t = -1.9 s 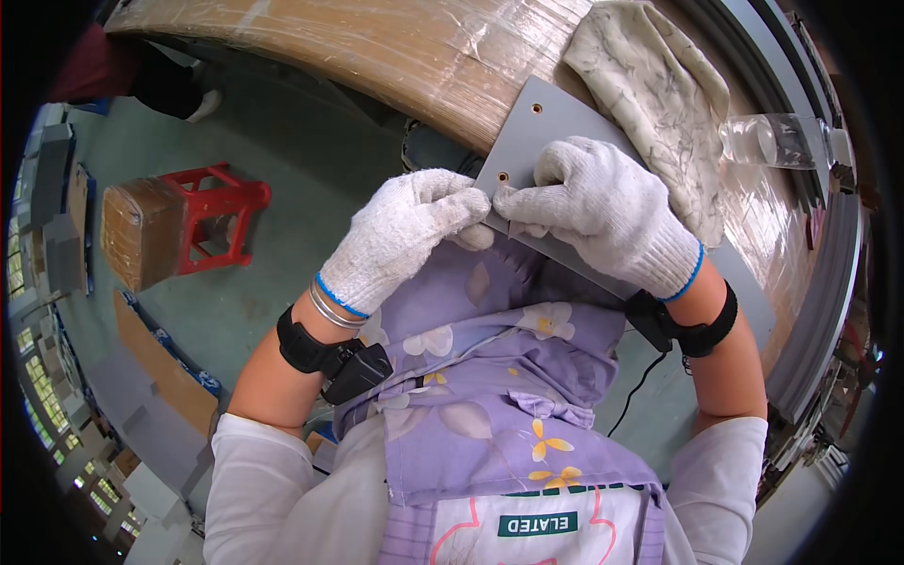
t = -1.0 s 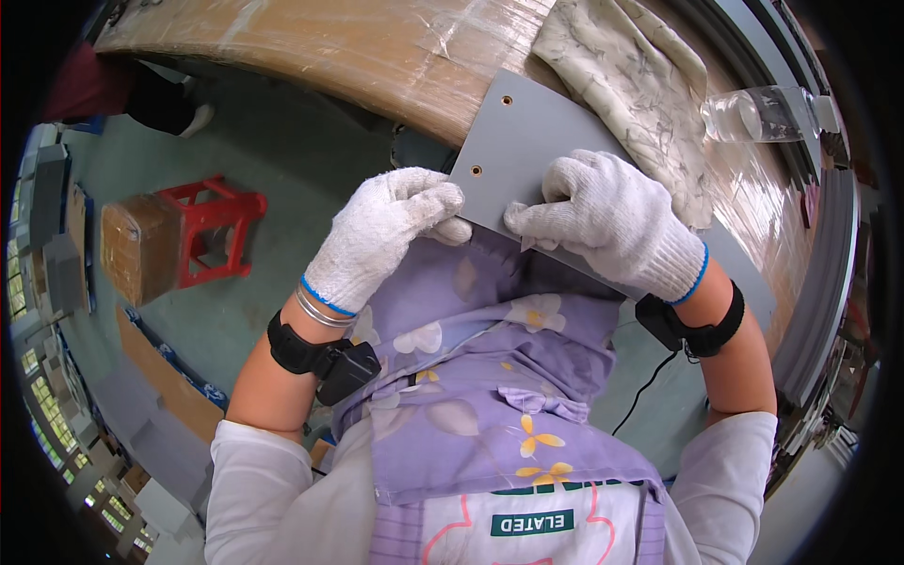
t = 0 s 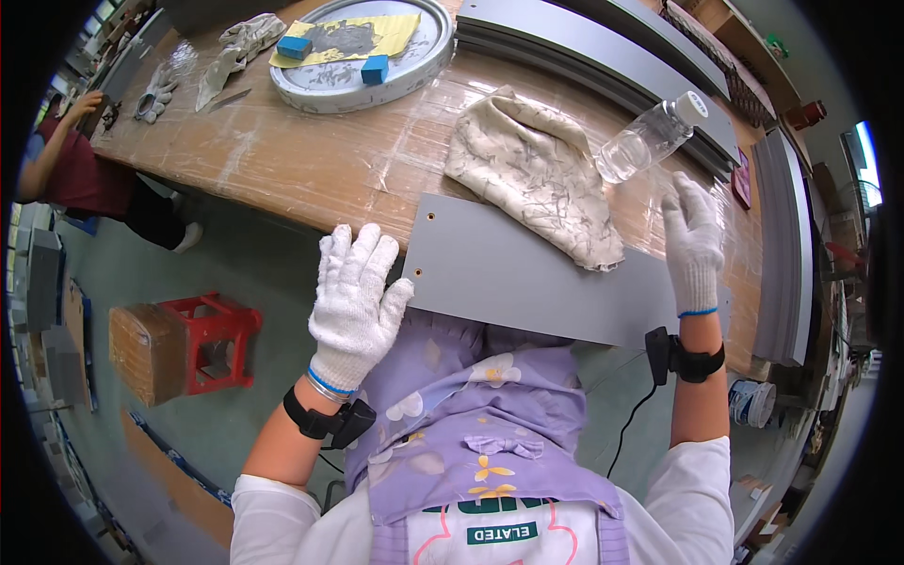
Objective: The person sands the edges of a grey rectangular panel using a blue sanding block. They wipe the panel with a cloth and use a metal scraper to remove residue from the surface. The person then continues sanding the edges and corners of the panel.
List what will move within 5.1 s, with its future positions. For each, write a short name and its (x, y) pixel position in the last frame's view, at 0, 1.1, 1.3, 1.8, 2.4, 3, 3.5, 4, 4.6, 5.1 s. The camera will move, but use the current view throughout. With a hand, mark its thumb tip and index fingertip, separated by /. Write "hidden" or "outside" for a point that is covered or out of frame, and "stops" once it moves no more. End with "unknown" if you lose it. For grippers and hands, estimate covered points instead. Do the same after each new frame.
grey rectangular panel: (565, 282) (639, 299) (647, 325) (623, 321) (609, 303) (564, 319) (606, 310) (594, 300) (565, 299) (570, 296)
stained off-white cloth: (534, 169) (567, 279) (722, 349) (719, 372) (567, 322) (515, 384) (503, 343) (751, 321) (727, 317) (741, 313)
left hand: (409, 284)/(390, 240) (393, 309)/(422, 289) (407, 340)/(427, 311) (395, 262)/(419, 265) (355, 296)/(443, 297) (357, 308)/(444, 300) (363, 317)/(432, 305) (360, 304)/(376, 296) (327, 276)/(336, 278) (335, 273)/(346, 274)
right hand: (662, 203)/(677, 178) (578, 303)/(578, 273) (728, 357)/(737, 340) (749, 373)/(758, 345) (522, 346)/(528, 295) (463, 442)/(419, 418) (440, 359)/(423, 318) (758, 316)/(766, 308) (719, 335)/(738, 308) (728, 322)/(743, 302)

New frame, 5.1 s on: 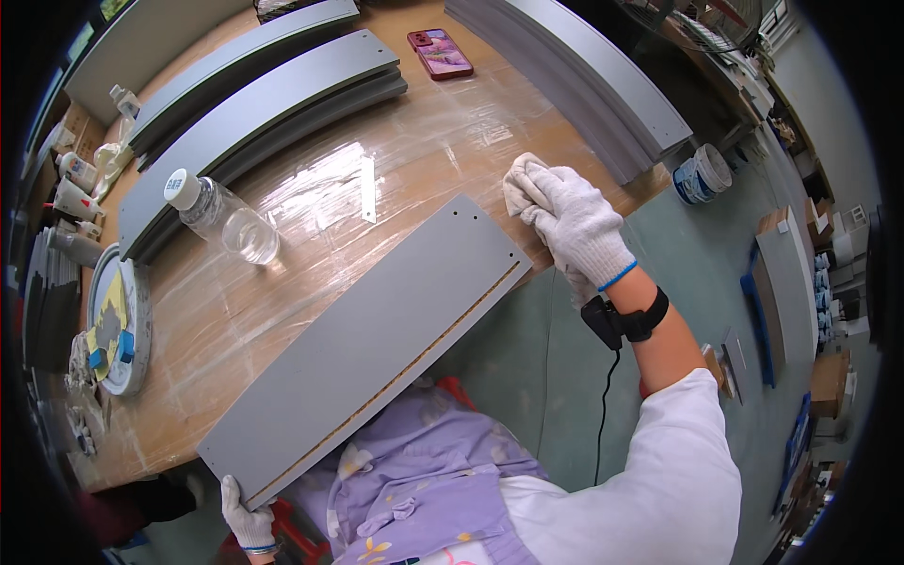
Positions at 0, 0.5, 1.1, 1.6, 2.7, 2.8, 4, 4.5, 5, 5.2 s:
grey rectangular panel: (367, 346) (373, 348) (291, 380) (250, 406) (260, 448) (261, 448) (247, 464) (244, 471) (245, 445) (229, 467)
stained off-white cloth: (528, 191) (472, 184) (565, 187) stops
blue sanding block: (126, 346) (126, 346) (126, 346) (126, 346) (204, 478) (212, 486) (219, 513) (215, 509) (146, 439) (151, 415)
left hand: (224, 477)/(233, 470) (226, 474)/(233, 464) (216, 482)/(225, 446) (233, 477)/(238, 443) (247, 454)/(263, 432) (247, 454)/(263, 431) (238, 474)/(267, 447) (231, 478)/(261, 453) (252, 467)/(277, 452) (242, 495)/(254, 464)
right hand: (523, 215)/(525, 174) (482, 194)/(467, 170) (370, 333)/(351, 274) (211, 486)/(206, 473) (221, 476)/(197, 469) (227, 483)/(202, 477) (218, 503)/(221, 509) (213, 497)/(220, 508) (143, 436)/(138, 419) (143, 410)/(149, 395)

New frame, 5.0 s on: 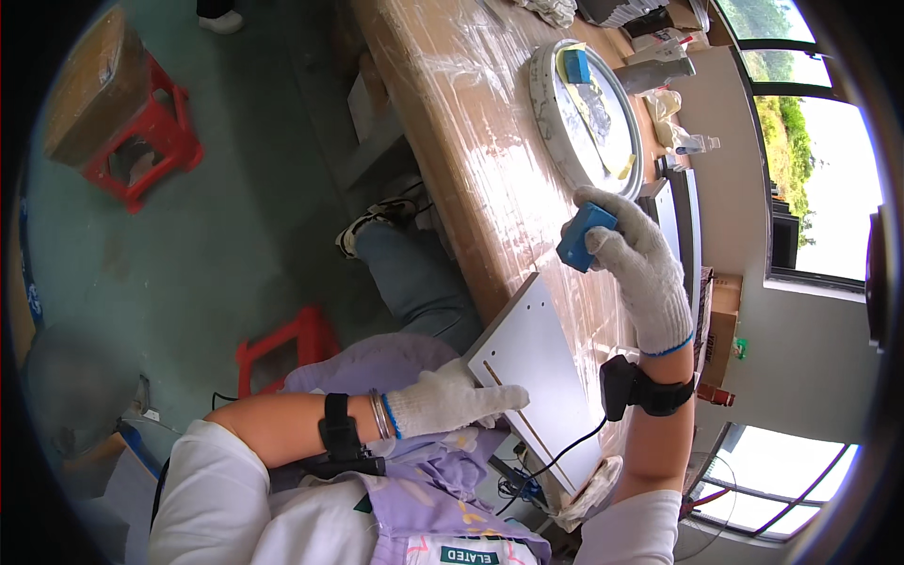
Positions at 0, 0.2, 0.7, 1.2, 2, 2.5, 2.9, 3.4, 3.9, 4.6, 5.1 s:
grey rectangular panel: (548, 395) (560, 404) (568, 407) (538, 390) (534, 387) (528, 396) (533, 386) stops
blue sanding block: (585, 237) (594, 256) (563, 264) (583, 258) (550, 265) (516, 300) (556, 263) (536, 273) (550, 262) (553, 263) (540, 269)
left hand: (521, 397)/(507, 399) (534, 421)/(532, 406) (539, 440)/(534, 414) (496, 396)/(490, 393) (483, 390)/(478, 391) (484, 388)/(480, 386) (488, 386)/(486, 383) (488, 387)/(484, 384) (488, 387)/(485, 385) (491, 383)/(485, 385) (495, 383)/(488, 384)
right hand: (593, 238)/(581, 199) (603, 246)/(586, 228) (574, 255)/(554, 235) (583, 268)/(589, 226) (548, 278)/(565, 237) (514, 317)/(525, 269) (554, 276)/(570, 233) (538, 287)/(549, 242) (548, 279)/(557, 236) (550, 284)/(562, 241) (537, 288)/(550, 243)

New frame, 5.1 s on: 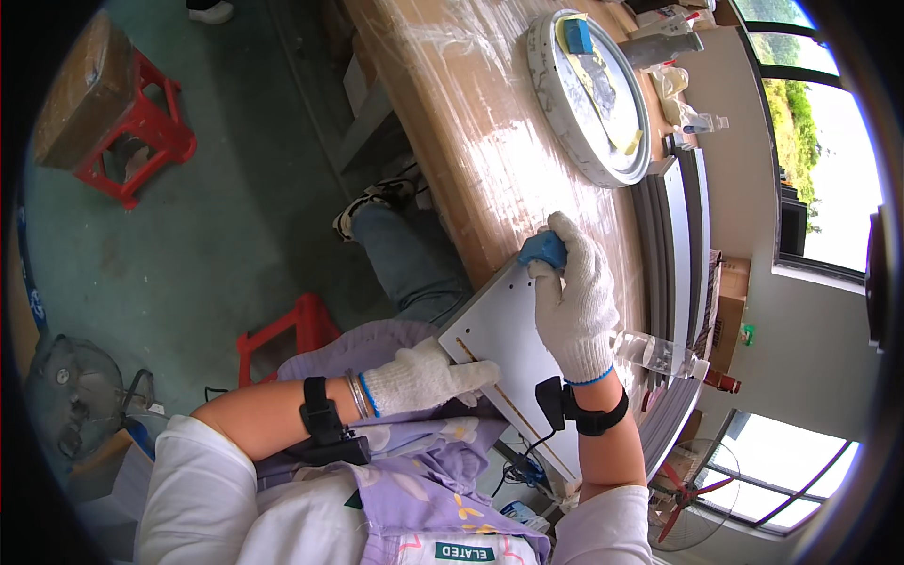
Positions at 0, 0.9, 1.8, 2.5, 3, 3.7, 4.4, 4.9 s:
grey rectangular panel: (530, 376) (526, 374) (532, 377) (553, 401) (537, 395) (529, 389) (527, 401) (524, 401)
blue sanding block: (542, 251) (577, 239) (579, 332) (536, 353) (607, 413) (600, 383) (602, 408) (609, 425)
left hand: (495, 372)/(487, 373) (483, 372)/(480, 370) (452, 370)/(457, 361) (458, 356)/(470, 345) (462, 371)/(473, 372) (469, 384)/(480, 392) (460, 370)/(470, 382) (464, 365)/(472, 369)
right hand: (539, 272)/(553, 224) (571, 251)/(586, 213) (576, 331)/(597, 317) (556, 358)/(542, 324) (618, 419)/(618, 403) (592, 385)/(614, 369) (593, 411)/(618, 400) (603, 427)/(622, 421)

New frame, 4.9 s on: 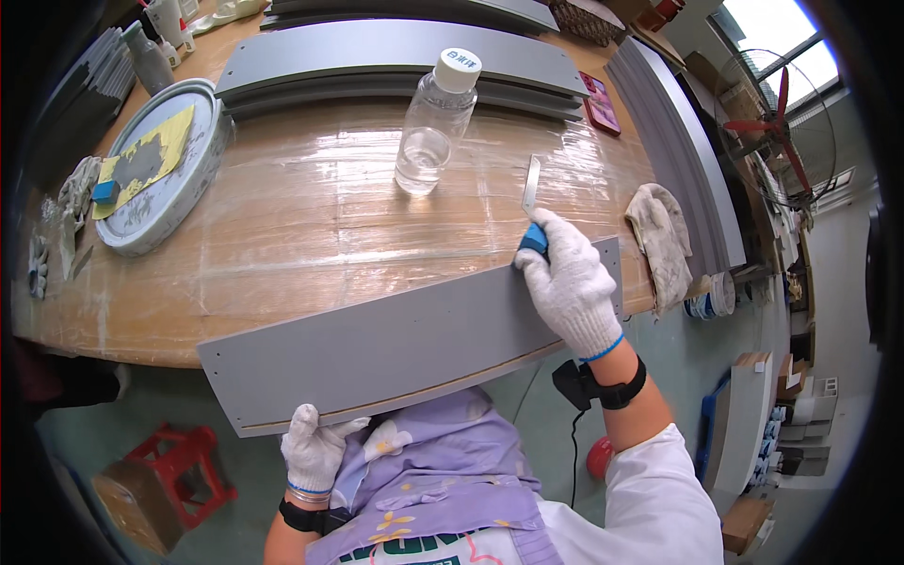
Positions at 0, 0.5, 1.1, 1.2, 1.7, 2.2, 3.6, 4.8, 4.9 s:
grey rectangular panel: (424, 339) (432, 332) (437, 332) (435, 331) (435, 330) (414, 331) (365, 342) (368, 390) (371, 369)
blue sanding block: (533, 243) (557, 235) (605, 228) (559, 236) (510, 263) (644, 241) (569, 362) (560, 353) (592, 338)
left hand: (305, 407)/(320, 398) (294, 405)/(308, 389) (291, 405)/(302, 384) (293, 405)/(305, 385) (291, 404)/(302, 386) (257, 414)/(264, 392) (278, 396)/(296, 375) (271, 408)/(289, 393) (271, 396)/(290, 382)
right hand: (529, 254)/(542, 216) (559, 245)/(570, 212) (597, 232)/(607, 205) (565, 241)/(575, 210) (512, 271)/(524, 224) (647, 241)/(652, 225) (576, 365)/(573, 345) (566, 348)/(566, 329) (589, 339)/(588, 317)

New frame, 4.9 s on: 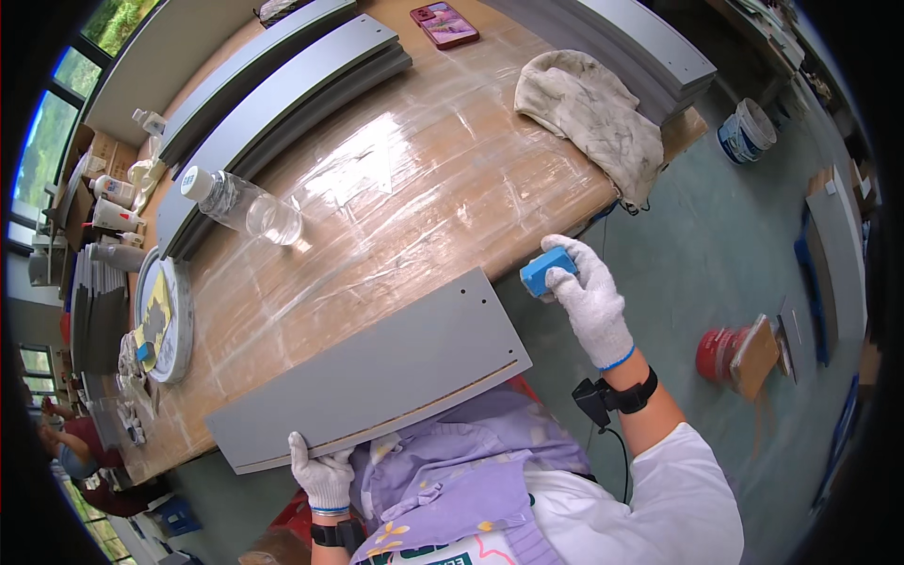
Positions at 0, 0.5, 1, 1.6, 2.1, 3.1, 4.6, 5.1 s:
grey rectangular panel: (367, 384) (364, 360) (360, 362) (357, 360) (358, 355) (375, 333) (366, 316) (346, 336)
blue sanding block: (548, 271) (484, 228) (505, 262) (524, 292) (546, 315) (577, 278) (397, 369) (390, 374)
left hand: (289, 434)/(303, 419) (291, 425)/(305, 408) (290, 424)/(302, 405) (287, 422)/(300, 405) (287, 418)/(300, 400) (306, 403)/(328, 385) (258, 449)/(257, 431) (262, 443)/(253, 420)
right hand: (539, 277)/(536, 248) (490, 239)/(480, 200) (511, 271)/(497, 232) (532, 297)/(517, 259) (550, 320)/(543, 282) (562, 294)/(581, 259) (411, 373)/(383, 352) (405, 376)/(367, 361)

